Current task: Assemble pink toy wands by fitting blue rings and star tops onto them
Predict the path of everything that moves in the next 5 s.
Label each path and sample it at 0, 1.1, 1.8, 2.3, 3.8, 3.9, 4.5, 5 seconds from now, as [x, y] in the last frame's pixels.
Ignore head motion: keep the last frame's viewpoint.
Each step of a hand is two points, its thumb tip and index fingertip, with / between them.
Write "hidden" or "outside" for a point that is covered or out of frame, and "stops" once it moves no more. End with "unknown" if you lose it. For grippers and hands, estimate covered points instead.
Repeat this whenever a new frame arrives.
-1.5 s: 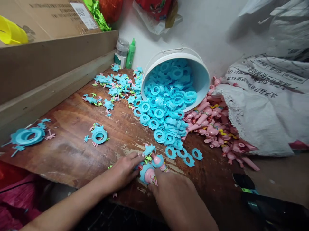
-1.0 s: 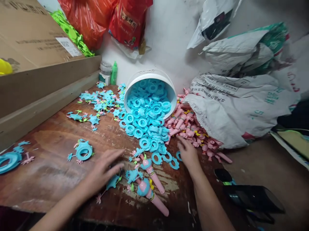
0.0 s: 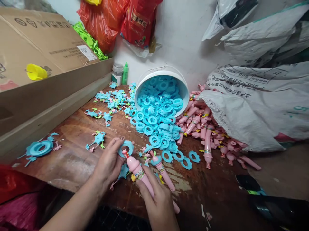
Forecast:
pink toy wand: [141, 176] [148, 192] [148, 196] [145, 188] hidden hidden hidden hidden
blue ring: [126, 149] [139, 186] [141, 189] [137, 183] hidden hidden hidden hidden
blue star top: [123, 171] [126, 174] [129, 175] [129, 176] hidden hidden hidden hidden
pink toy wand: [208, 146] [208, 146] [208, 146] [208, 146] [208, 146] [208, 146] [173, 155] [135, 180]
blue ring: hidden hidden hidden hidden [146, 140] [144, 152] [130, 146] [130, 171]
left hand: [127, 137]/[122, 142] [124, 178]/[129, 168] [127, 180]/[136, 171] [128, 180]/[137, 168] [147, 144]/[153, 135] [144, 155]/[151, 147] [127, 145]/[129, 136] [134, 164]/[136, 148]
right hand: [139, 180]/[138, 164] [143, 193]/[140, 189] [144, 199]/[140, 193] [141, 189]/[142, 192] unknown

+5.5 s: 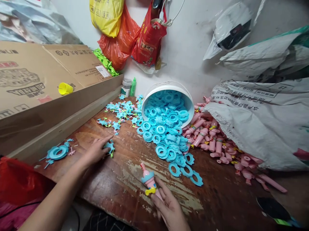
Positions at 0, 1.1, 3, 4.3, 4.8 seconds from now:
pink toy wand: [152, 185] [153, 202] [171, 181] stops
blue ring: [148, 177] [143, 192] [166, 170] stops
blue star top: [109, 148] [132, 181] [160, 160] stops
pink toy wand: hidden hidden [185, 173] [142, 173] [159, 200]
blue ring: hidden hidden [153, 148] [137, 164] [152, 191]
blue star top: hidden hidden [119, 126] [119, 132] [138, 176]
left hand: [112, 146]/[116, 136] [136, 186]/[141, 182] [154, 156]/[158, 142] [123, 135]/[126, 133] [141, 183]/[144, 174]
right hand: [151, 193]/[150, 178] [150, 206]/[147, 193] [185, 180]/[182, 169] [138, 179]/[138, 166] [159, 205]/[154, 191]

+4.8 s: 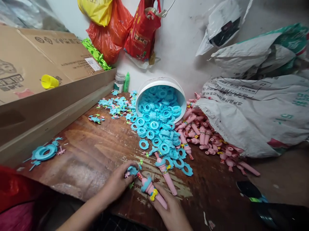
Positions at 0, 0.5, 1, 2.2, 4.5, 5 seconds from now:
pink toy wand: [153, 191] [150, 192] [151, 193] [160, 175] stops
blue ring: [146, 184] [142, 184] [143, 186] [159, 175] stops
blue star top: [132, 171] [132, 169] [132, 170] [151, 160] stops
left hand: [135, 177]/[138, 169] [129, 177]/[137, 163] [130, 176]/[137, 164] [139, 150]/[145, 146] unknown
right hand: [153, 196]/[148, 184] [149, 195]/[144, 182] [151, 195]/[145, 182] [181, 152]/[178, 147] unknown

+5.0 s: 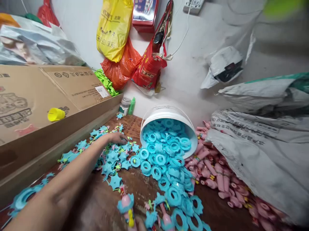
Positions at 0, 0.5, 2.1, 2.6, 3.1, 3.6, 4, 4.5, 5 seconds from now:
blue star top: [115, 182] [117, 198] outside outside stops
pink toy wand: hidden hidden hidden hidden [222, 189] outside outside outside outside
blue ring: hidden hidden hidden hidden [125, 183] outside outside outside outside
blue star top: hidden hidden hidden hidden hidden [123, 184] [122, 170] outside outside
left hand: [127, 140]/[128, 138] [113, 203]/[123, 192] outside/[144, 230] [142, 171]/[144, 159] [135, 186]/[136, 174] outside/[149, 211] [125, 172]/[131, 164] outside/[134, 214] outside/[136, 221]

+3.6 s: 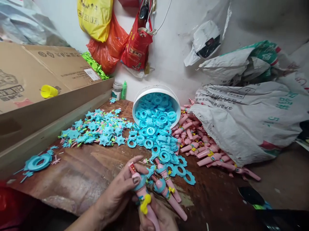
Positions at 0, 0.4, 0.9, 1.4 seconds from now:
pink toy wand: [144, 198] [133, 186] [144, 197] [143, 205]
blue ring: [140, 183] [128, 176] [137, 188] [135, 197]
blue star top: [120, 140] [120, 140] [124, 180] [124, 180]
left hand: [139, 172]/[141, 157] [122, 142]/[127, 136] [125, 181]/[131, 167] [126, 188]/[133, 170]
right hand: [145, 192]/[134, 207] [131, 186]/[128, 190] [143, 198]/[141, 188] [141, 208]/[138, 194]

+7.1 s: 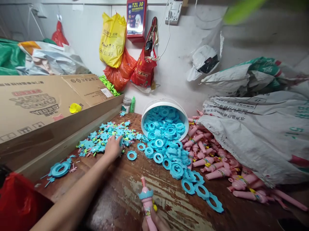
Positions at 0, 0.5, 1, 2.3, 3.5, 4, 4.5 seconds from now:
pink toy wand: hidden hidden [156, 217] outside [172, 202] stops
blue ring: hidden hidden [149, 208] [151, 221] [162, 195] stops
blue star top: hidden [114, 152] [135, 190] [140, 203] [150, 186] stops
pink toy wand: hidden hidden hidden hidden [222, 184] [155, 229] [146, 230]
blue ring: [132, 155] [132, 155] [132, 155] [132, 155] [130, 157] [146, 201] [140, 214]
left hand: [123, 144]/[123, 135] [119, 151]/[115, 147] [133, 193]/[141, 180] [144, 210]/[149, 192] [132, 161]/[133, 160] [140, 185]/[147, 175] [144, 173]/[148, 160]

